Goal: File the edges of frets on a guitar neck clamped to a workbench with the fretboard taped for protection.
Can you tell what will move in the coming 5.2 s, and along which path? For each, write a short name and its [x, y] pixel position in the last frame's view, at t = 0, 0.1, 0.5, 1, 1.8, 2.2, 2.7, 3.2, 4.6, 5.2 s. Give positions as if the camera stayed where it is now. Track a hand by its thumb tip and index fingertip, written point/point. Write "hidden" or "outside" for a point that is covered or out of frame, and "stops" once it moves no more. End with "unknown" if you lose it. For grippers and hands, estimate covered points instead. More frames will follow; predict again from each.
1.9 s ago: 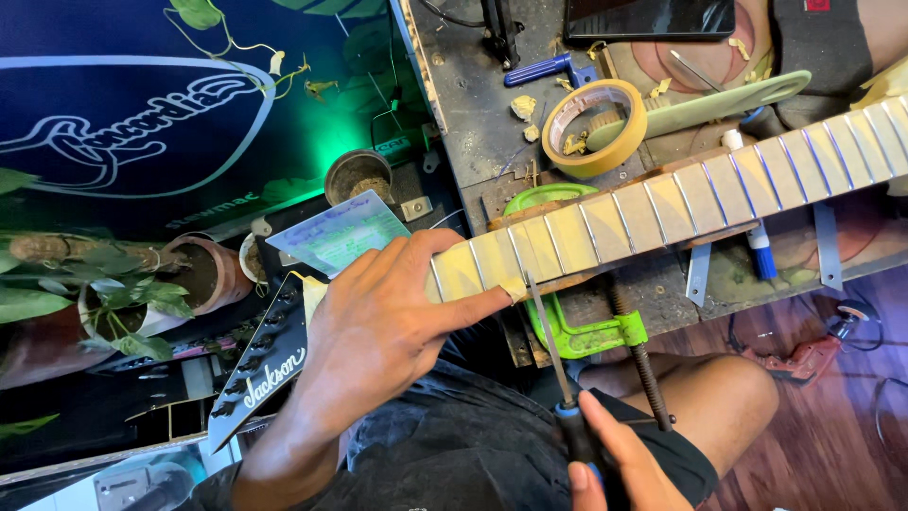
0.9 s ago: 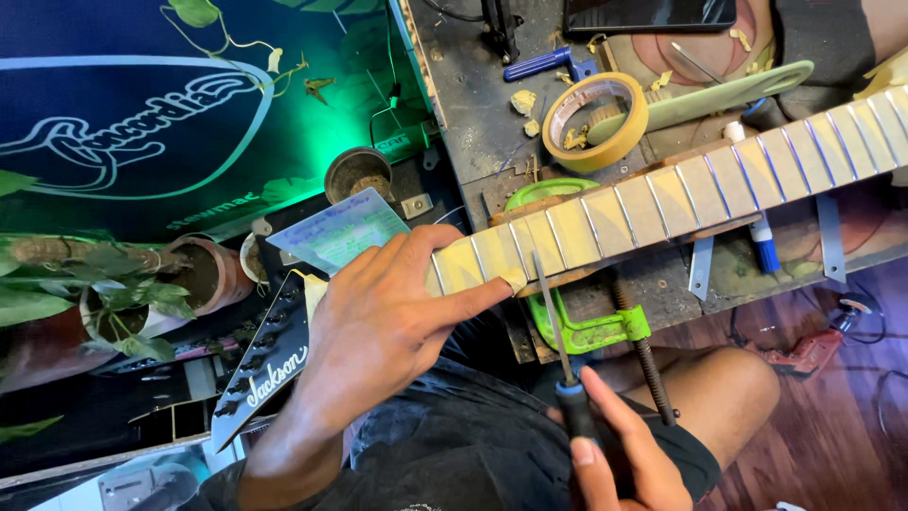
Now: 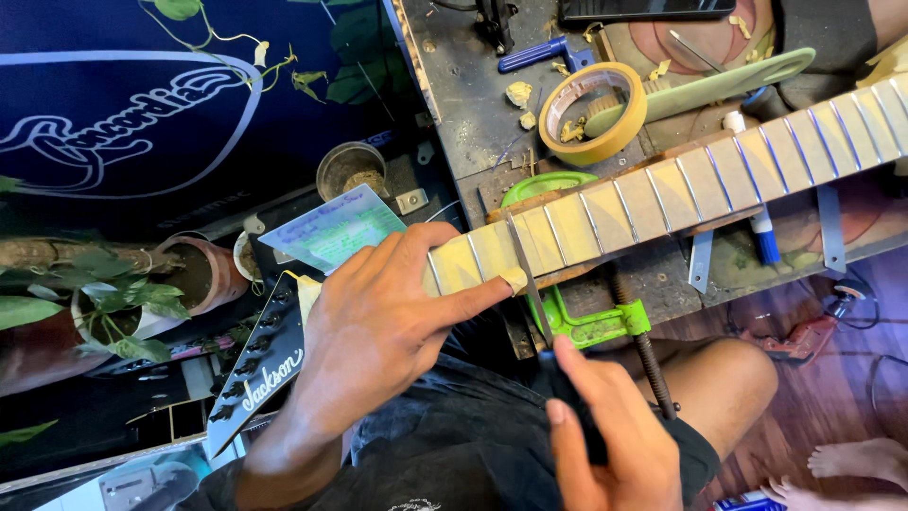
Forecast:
metal file with black and blue handle: [548, 338] [558, 337] [544, 330] [564, 355] [544, 384] [559, 377] [546, 337] [538, 326] [563, 378] [753, 407]
left hand: [444, 298]/[506, 283] [452, 296]/[504, 283] [441, 305]/[508, 282] [443, 307]/[503, 287] [464, 294]/[487, 280] [435, 294]/[495, 278] [434, 300]/[500, 275] [433, 311]/[494, 274] [438, 300]/[495, 268] [476, 301]/[466, 232]
right hand: [567, 405]/[569, 349] [575, 407]/[580, 344] [565, 403]/[568, 338] [581, 419]/[583, 360] [566, 453]/[554, 401] [585, 464]/[566, 392] [561, 420]/[564, 352] [554, 415]/[544, 337] [581, 429]/[551, 364] [696, 459]/[878, 467]

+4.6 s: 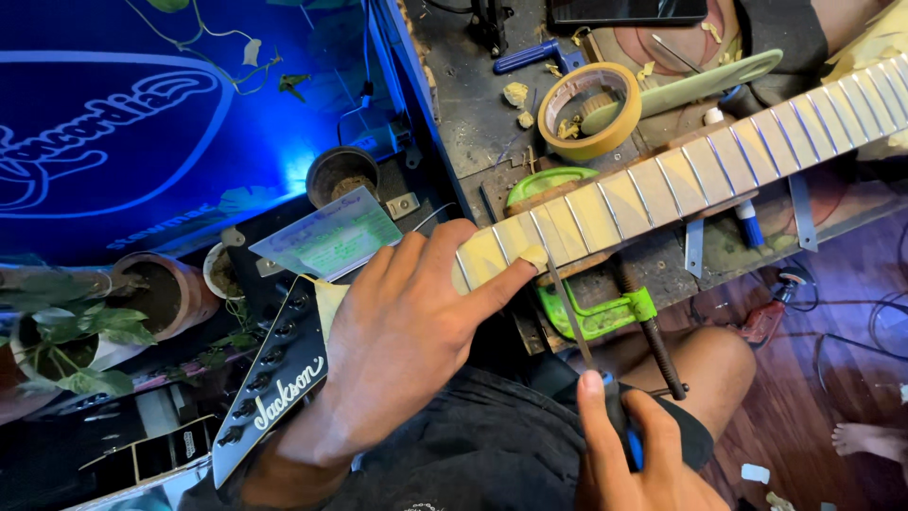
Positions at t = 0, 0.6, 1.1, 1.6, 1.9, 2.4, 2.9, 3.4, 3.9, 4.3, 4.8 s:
metal file with black and blue handle: [590, 365] [769, 377] [716, 392] [657, 385] [644, 383] [624, 381] [611, 382] [600, 379] [592, 367] [595, 359] [587, 338]
left hand: [463, 295]/[524, 258] [499, 294]/[491, 225] [504, 311]/[529, 228] [507, 305]/[512, 274] [438, 271]/[452, 235] [462, 285]/[479, 253] [520, 289]/[538, 264] [515, 297]/[535, 269] [501, 306]/[539, 264] [504, 303]/[535, 262] [508, 298]/[532, 264]
right hand: [611, 413]/[578, 351] [718, 433]/[887, 419] [686, 451]/[799, 402] [646, 448]/[719, 383] [638, 444]/[697, 377] [619, 447]/[660, 379] [606, 449]/[644, 387] [606, 446]/[618, 386] [611, 432]/[599, 372] [620, 431]/[598, 361] [606, 406]/[590, 342]

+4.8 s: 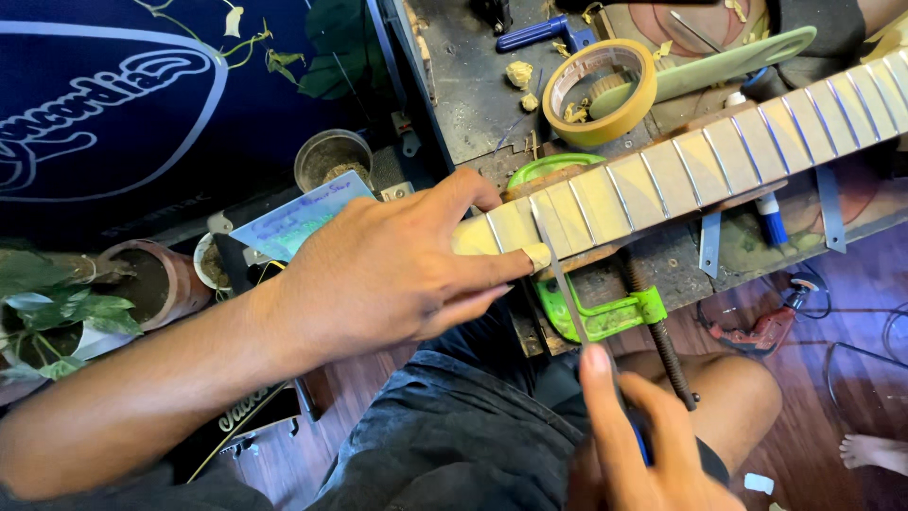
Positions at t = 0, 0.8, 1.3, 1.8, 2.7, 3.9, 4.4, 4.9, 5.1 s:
metal file with black and blue handle: [585, 341] [566, 284] [586, 358] [580, 331] [566, 299] [555, 275] [574, 357] [563, 307] [578, 352]
left hand: [497, 294]/[525, 257] [494, 299]/[531, 258] [498, 294]/[524, 257] [496, 295]/[527, 250] [495, 291]/[520, 251] [497, 297]/[521, 260] [498, 300]/[516, 273] [486, 303]/[524, 262] [487, 302]/[526, 262]
right hand: [603, 417]/[588, 346] [583, 385]/[585, 296] [604, 446]/[597, 373] [604, 416]/[604, 344] [595, 404]/[571, 331] [591, 366]/[557, 299] [595, 446]/[576, 367] [584, 398]/[578, 332] [601, 441]/[584, 371]

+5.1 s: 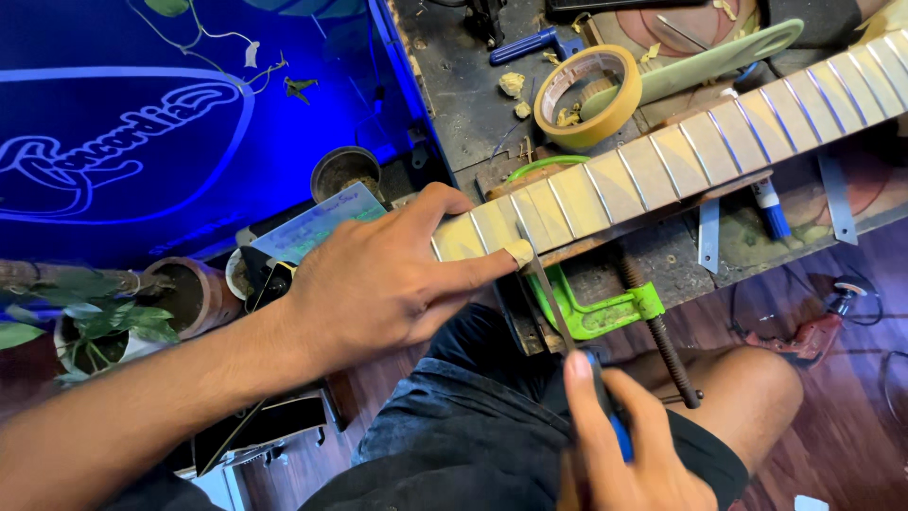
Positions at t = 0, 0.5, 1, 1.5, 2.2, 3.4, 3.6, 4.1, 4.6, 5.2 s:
metal file with black and blue handle: [569, 343] [609, 322] [583, 367] [585, 306] [594, 404] [554, 297] [590, 382] [560, 313] [569, 353] [565, 347]
left hand: [476, 295]/[511, 255] [473, 289]/[500, 264] [476, 297]/[519, 259] [471, 295]/[514, 261] [475, 290]/[517, 257] [479, 282]/[498, 241] [478, 285]/[498, 244] [475, 287]/[498, 245] [470, 296]/[511, 257] [477, 288]/[511, 260]
right hand: [595, 432]/[572, 360] [626, 393]/[632, 328] [633, 428]/[614, 368] [616, 375]/[603, 307] [610, 448]/[607, 387] [572, 376]/[572, 307] [590, 431]/[592, 364] [587, 385]/[570, 320] [570, 408]/[571, 348] [577, 409]/[575, 351]

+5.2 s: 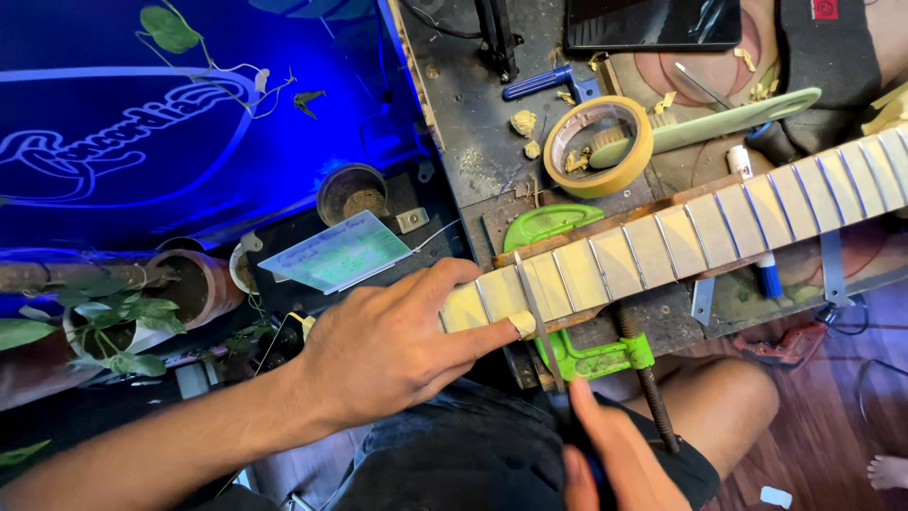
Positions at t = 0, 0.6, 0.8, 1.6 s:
metal file with black and blue handle: [559, 385] [608, 468] [650, 465] [680, 465]
left hand: [480, 346]/[514, 323] [476, 345]/[507, 318] [480, 346]/[507, 315] [477, 344]/[500, 311]
right hand: [566, 445]/[568, 391] [628, 463]/[619, 443] outside/[651, 463] outside/[701, 474]

